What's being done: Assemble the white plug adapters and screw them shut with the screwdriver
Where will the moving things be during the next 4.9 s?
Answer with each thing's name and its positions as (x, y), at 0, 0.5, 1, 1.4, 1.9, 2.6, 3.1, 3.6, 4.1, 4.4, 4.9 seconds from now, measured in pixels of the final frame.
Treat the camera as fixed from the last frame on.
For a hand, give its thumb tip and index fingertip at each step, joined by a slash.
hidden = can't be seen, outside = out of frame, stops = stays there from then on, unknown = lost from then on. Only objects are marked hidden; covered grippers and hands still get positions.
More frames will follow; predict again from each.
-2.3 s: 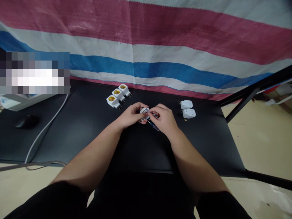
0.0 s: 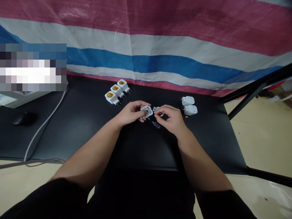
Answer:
left hand: (149, 114)/(151, 106) (150, 115)/(151, 107) (151, 116)/(152, 109) (151, 119)/(152, 111) (151, 120)/(153, 112) (151, 121)/(153, 112) (151, 119)/(153, 112) stops
right hand: (157, 115)/(155, 116) (155, 115)/(153, 116) (154, 115)/(153, 117) (153, 116)/(152, 119) (153, 116)/(153, 117) (151, 117)/(154, 117) (151, 116)/(153, 117) stops

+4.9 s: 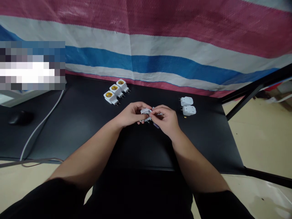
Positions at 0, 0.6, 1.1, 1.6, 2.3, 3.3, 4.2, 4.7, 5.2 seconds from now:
white plug adapter body: (146, 113) (144, 105) (145, 106) (143, 102) (144, 106) stops
left hand: (150, 119)/(151, 110) (148, 111)/(146, 95) (146, 111)/(149, 101) (146, 107)/(144, 95) (146, 107)/(145, 100) (146, 108)/(146, 101) (145, 104)/(145, 102) stops
right hand: (150, 115)/(150, 115) (156, 105)/(156, 105) (153, 106)/(148, 109) (146, 113)/(145, 112) (153, 111)/(155, 109) (153, 111)/(155, 110) (157, 108)/(159, 107) (158, 108)/(161, 107) (164, 108)/(166, 108)

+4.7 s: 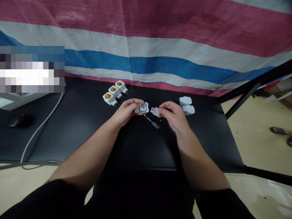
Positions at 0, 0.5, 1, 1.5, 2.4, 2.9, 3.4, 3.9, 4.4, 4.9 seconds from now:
left hand: (143, 104)/(144, 102) (143, 104)/(143, 102) (145, 106)/(145, 104) (146, 108)/(146, 104) (150, 116)/(150, 106) (150, 118)/(151, 107) (150, 117)/(150, 106) (150, 116)/(150, 105) (149, 115)/(150, 106) (143, 108)/(143, 101)
right hand: (157, 109)/(160, 107) (162, 108)/(165, 108) (156, 107)/(157, 109) (151, 113)/(150, 112) (151, 112)/(156, 112) (151, 114)/(157, 114) (151, 112)/(156, 114) (151, 112)/(155, 112) (152, 111)/(156, 111) (162, 121)/(161, 120)

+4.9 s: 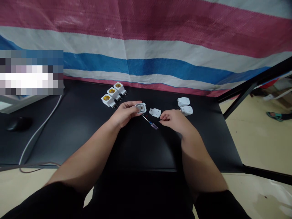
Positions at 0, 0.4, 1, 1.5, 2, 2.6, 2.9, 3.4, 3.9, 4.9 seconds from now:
white plug adapter body: (141, 108) (142, 110) (145, 112) (145, 112) (143, 110) (144, 110) (143, 110) (143, 110) (144, 111) (136, 105)
tiny copper-coloured part: (159, 121) (156, 113) (149, 113) hidden hidden hidden hidden hidden hidden hidden
left hand: (142, 110)/(142, 103) (144, 111)/(144, 104) (148, 112)/(147, 106) (147, 112)/(147, 106) (147, 111)/(145, 104) (148, 116)/(146, 106) (148, 115)/(145, 106) (148, 115)/(145, 105) (148, 116)/(146, 108) (141, 111)/(138, 103)
right hand: (160, 122)/(160, 121) (157, 115)/(155, 116) (147, 113)/(150, 114) (147, 112)/(154, 112) (147, 113)/(149, 110) (148, 112)/(150, 111) (148, 112)/(150, 112) (148, 111)/(150, 111) (147, 113)/(151, 113) (155, 117)/(149, 113)

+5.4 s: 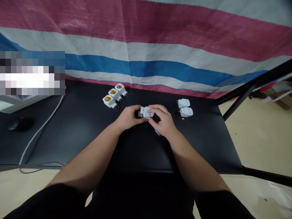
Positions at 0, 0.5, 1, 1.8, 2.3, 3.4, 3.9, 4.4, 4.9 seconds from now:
white plug adapter body: (144, 113) (143, 114) (143, 115) (145, 114) (145, 111) (142, 111) (142, 112) (134, 107) (133, 108)
white adapter cover plate: (148, 112) (145, 113) (144, 113) (146, 112) (146, 110) (144, 108) (143, 109) (135, 106) (133, 108)
small screwdriver with purple handle: (156, 131) (156, 131) (156, 131) (156, 131) (156, 131) (156, 131) (156, 131) (156, 131) (156, 107)
left hand: (147, 120)/(145, 113) (145, 120)/(145, 112) (146, 120)/(145, 113) (147, 119)/(147, 109) (148, 118)/(147, 108) (143, 102)/(147, 106) (144, 103)/(148, 108) (137, 111)/(138, 101) (134, 96)/(139, 101)
right hand: (150, 116)/(147, 114) (147, 117)/(144, 116) (147, 118)/(143, 117) (149, 118)/(146, 115) (149, 115)/(149, 112) (146, 116)/(142, 108) (144, 115)/(140, 109) (143, 127)/(147, 120) (159, 110)/(158, 110)

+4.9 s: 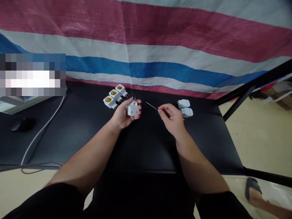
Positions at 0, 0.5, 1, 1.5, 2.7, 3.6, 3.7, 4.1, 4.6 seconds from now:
white plug adapter body: (133, 109) (135, 113) (138, 113) (135, 113) stops
white adapter cover plate: (134, 109) (138, 113) (140, 113) (137, 113) stops
small screwdriver with purple handle: (156, 108) (154, 113) (157, 109) (156, 110) (156, 112) (154, 113) (155, 113) (154, 114) (152, 113)
left hand: (134, 97)/(139, 102) (138, 101)/(141, 106) (142, 104)/(144, 107) (139, 102)/(141, 107) (144, 110)/(142, 110) (144, 110)/(139, 111) stops
right hand: (159, 110)/(158, 110) (154, 113)/(155, 114) (160, 110)/(157, 106) (159, 110)/(158, 108) (156, 111)/(158, 115) (156, 110)/(159, 115) (153, 113)/(157, 113) (153, 114)/(156, 113) (153, 112)/(157, 118)

